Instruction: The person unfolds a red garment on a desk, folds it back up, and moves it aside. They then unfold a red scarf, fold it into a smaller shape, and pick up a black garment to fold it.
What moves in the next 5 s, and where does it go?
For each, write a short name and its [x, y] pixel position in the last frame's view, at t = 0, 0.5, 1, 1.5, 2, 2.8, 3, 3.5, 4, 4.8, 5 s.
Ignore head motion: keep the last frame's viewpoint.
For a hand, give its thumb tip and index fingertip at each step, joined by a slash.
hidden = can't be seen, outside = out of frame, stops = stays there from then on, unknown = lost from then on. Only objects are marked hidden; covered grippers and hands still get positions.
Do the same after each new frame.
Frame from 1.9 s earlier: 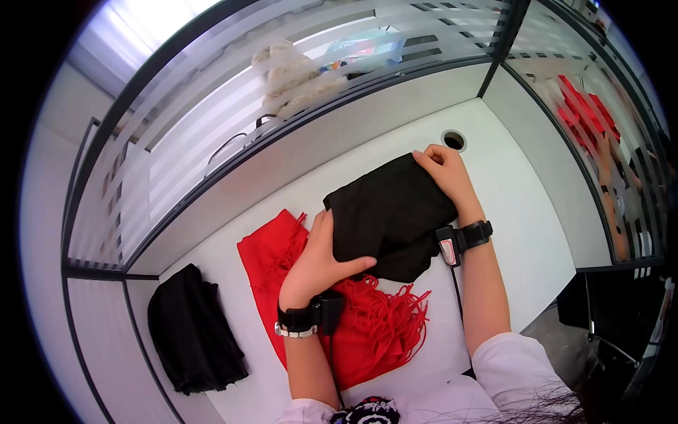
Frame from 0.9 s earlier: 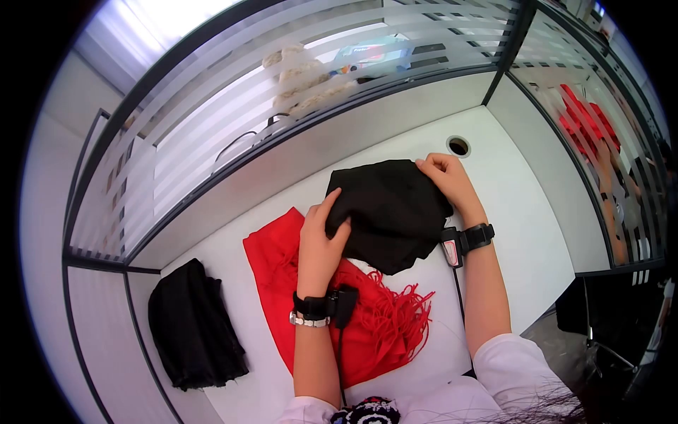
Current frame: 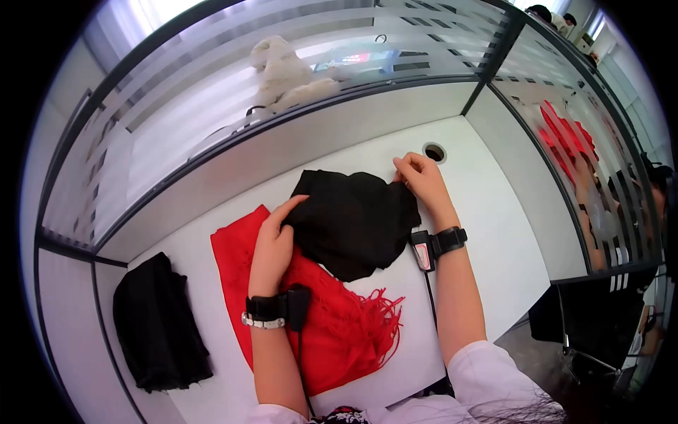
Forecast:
left hand: [288, 228]/[305, 195] [289, 223]/[303, 194] [314, 230]/[313, 193] [311, 229]/[310, 192] [310, 224]/[309, 192] [289, 219]/[306, 197] [288, 214]/[308, 198] [300, 216]/[304, 194] stops
right hand: [395, 156]/[400, 172] [394, 156]/[399, 172] [390, 161]/[402, 178] [391, 160]/[402, 177] [389, 165]/[400, 180] [391, 162]/[398, 178] [391, 162]/[399, 177] [396, 153]/[397, 168] [385, 158]/[388, 171] stops

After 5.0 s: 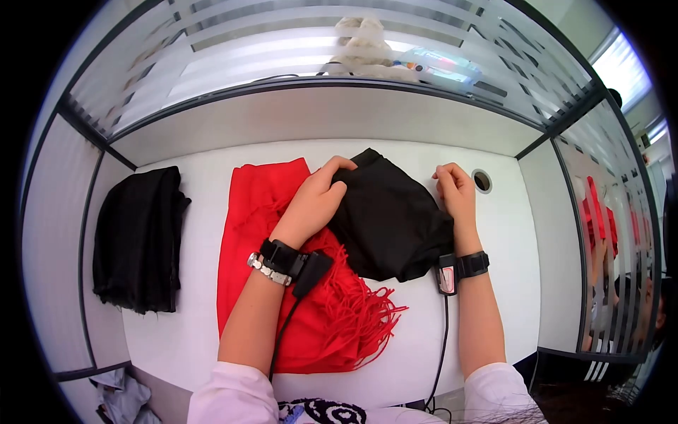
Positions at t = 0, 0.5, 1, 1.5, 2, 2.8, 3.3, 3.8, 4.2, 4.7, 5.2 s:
right hand: [438, 164]/[435, 177] [437, 164]/[434, 176] [432, 165]/[427, 175] [427, 171]/[428, 172] [423, 172]/[427, 174] [432, 166]/[428, 170] [437, 164]/[428, 158] [438, 164]/[429, 161] [431, 167]/[430, 169] stops

